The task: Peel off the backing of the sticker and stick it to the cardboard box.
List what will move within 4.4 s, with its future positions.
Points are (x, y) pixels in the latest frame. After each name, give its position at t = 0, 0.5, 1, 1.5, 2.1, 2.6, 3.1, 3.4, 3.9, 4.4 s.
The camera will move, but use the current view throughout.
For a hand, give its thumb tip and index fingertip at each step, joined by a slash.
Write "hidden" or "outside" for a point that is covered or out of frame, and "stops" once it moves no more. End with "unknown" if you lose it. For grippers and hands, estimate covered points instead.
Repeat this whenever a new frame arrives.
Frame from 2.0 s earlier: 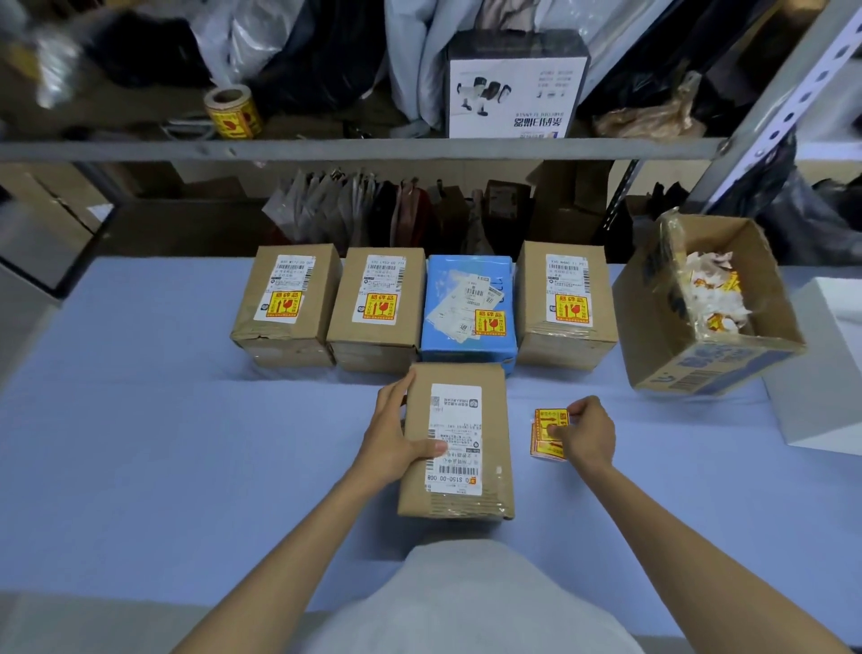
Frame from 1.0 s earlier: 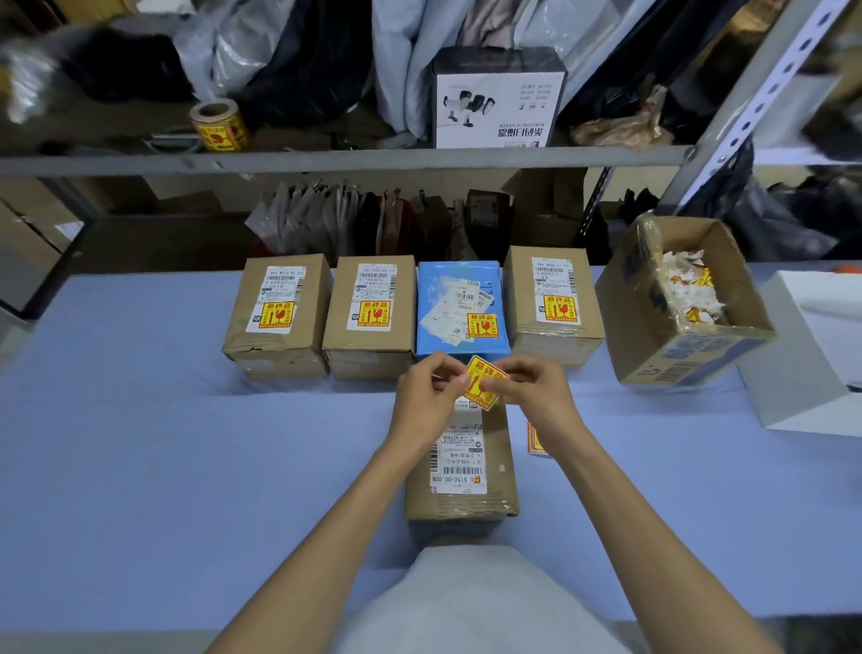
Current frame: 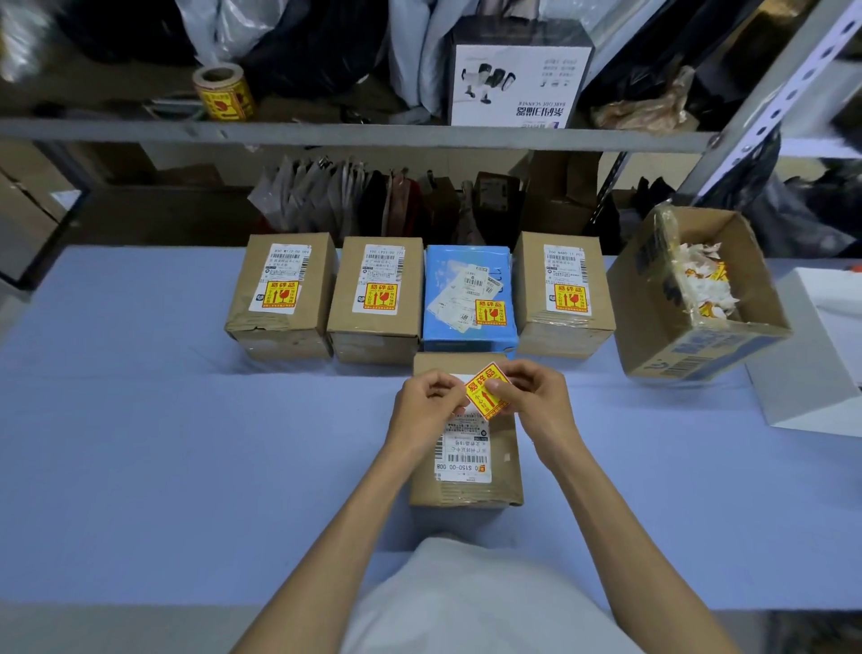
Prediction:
yellow and red fragile sticker: (489, 391) (495, 394) (495, 394) (478, 392) (473, 396) (472, 398) (470, 398) (472, 397) (474, 396) (477, 383)
right hand: (488, 378)/(489, 370) (495, 380)/(497, 370) (494, 382)/(495, 373) (479, 380)/(473, 380) (486, 385)/(481, 374) (484, 388)/(479, 376) (480, 388)/(478, 375) (480, 389)/(478, 379) (482, 382)/(475, 384) (497, 370)/(490, 376)

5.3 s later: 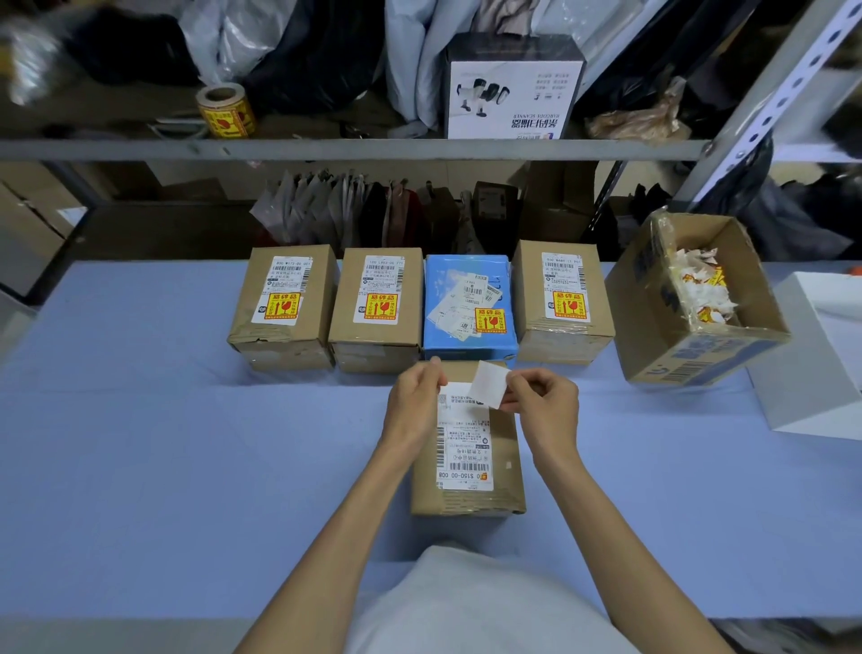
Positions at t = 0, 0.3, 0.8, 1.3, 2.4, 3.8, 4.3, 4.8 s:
yellow and red fragile sticker: (489, 384) (486, 385) (494, 391) (482, 381) (482, 431) (476, 452) (470, 459) (471, 460)
left hand: (436, 363)/(444, 386) (443, 391)/(458, 378) (500, 389)/(488, 390) (468, 375)/(469, 378) (470, 428)/(467, 422) (460, 449)/(433, 429) (454, 455)/(426, 434) (459, 436)/(435, 437)
right hand: (514, 376)/(506, 379) (509, 376)/(503, 379) (507, 385)/(497, 391) (498, 383)/(498, 386) (501, 431)/(502, 431) (496, 453)/(508, 433) (489, 460)/(502, 440) (475, 441)/(506, 434)

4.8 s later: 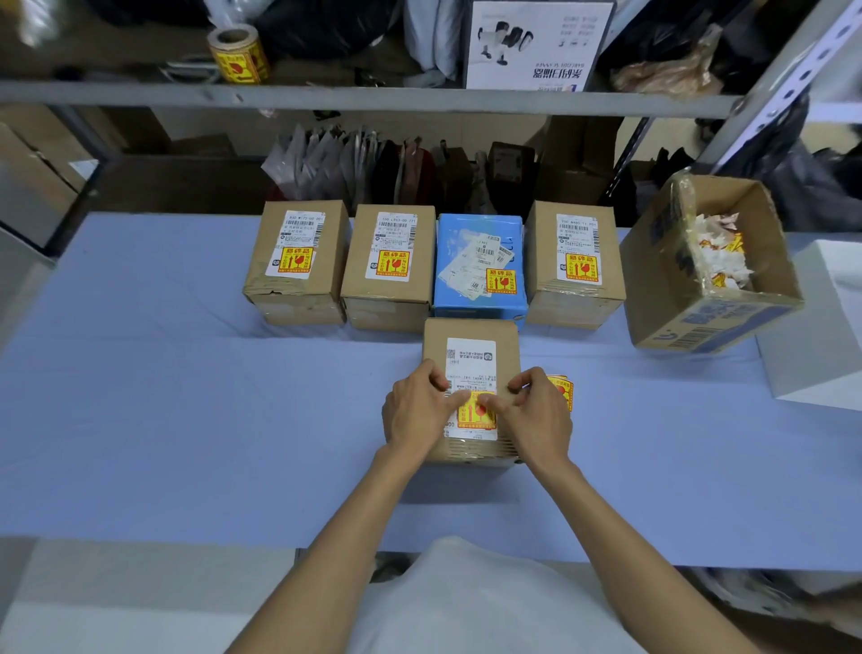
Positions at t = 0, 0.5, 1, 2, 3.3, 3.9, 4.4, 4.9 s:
white sticker backing paper: hidden hidden (435, 370) (500, 308) (509, 307) (512, 318) (520, 311) (639, 315)
left hand: (466, 388)/(442, 388) (465, 418)/(465, 396) (438, 371)/(442, 353) (496, 310)/(505, 308) (510, 304)/(510, 308) (509, 312)/(513, 322) (520, 307)/(515, 305) (629, 298)/(625, 296)
right hand: (481, 394)/(511, 388) (490, 416)/(484, 397) (502, 386)/(485, 364) (499, 306)/(507, 304) (503, 314)/(516, 302) (504, 321)/(512, 300) (517, 310)/(519, 311) (634, 316)/(642, 315)

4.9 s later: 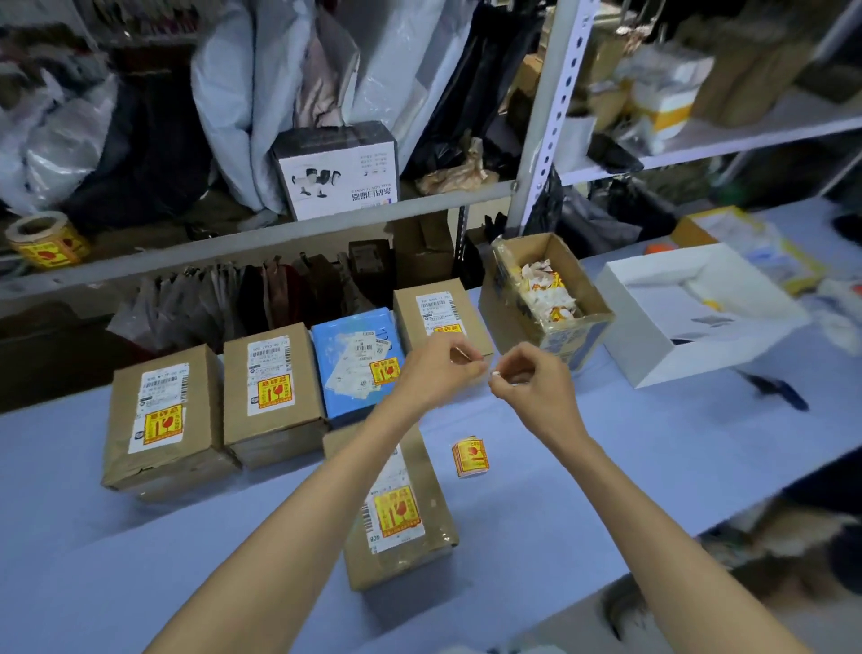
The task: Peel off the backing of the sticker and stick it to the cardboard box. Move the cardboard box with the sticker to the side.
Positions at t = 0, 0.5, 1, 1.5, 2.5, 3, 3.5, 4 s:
brown cardboard box with white shipping label: (391, 499) (391, 499) (391, 499) (391, 499) (387, 492) (295, 560) (116, 602) outside
yellow and red fragile sticker: (396, 511) (396, 511) (396, 511) (396, 511) (396, 513) (305, 578) (114, 618) outside
left hand: (483, 363)/(480, 361) (523, 303)/(522, 301) (503, 297)/(502, 296) (385, 413)/(379, 379) (381, 510)/(348, 488) (283, 576)/(234, 566) (73, 626)/(19, 636) outside
right hand: (492, 377)/(497, 374) (555, 302)/(565, 299) (564, 288)/(558, 274) (449, 384)/(437, 378) (398, 505)/(405, 443) (313, 565)/(309, 503) (116, 602)/(140, 544) outside

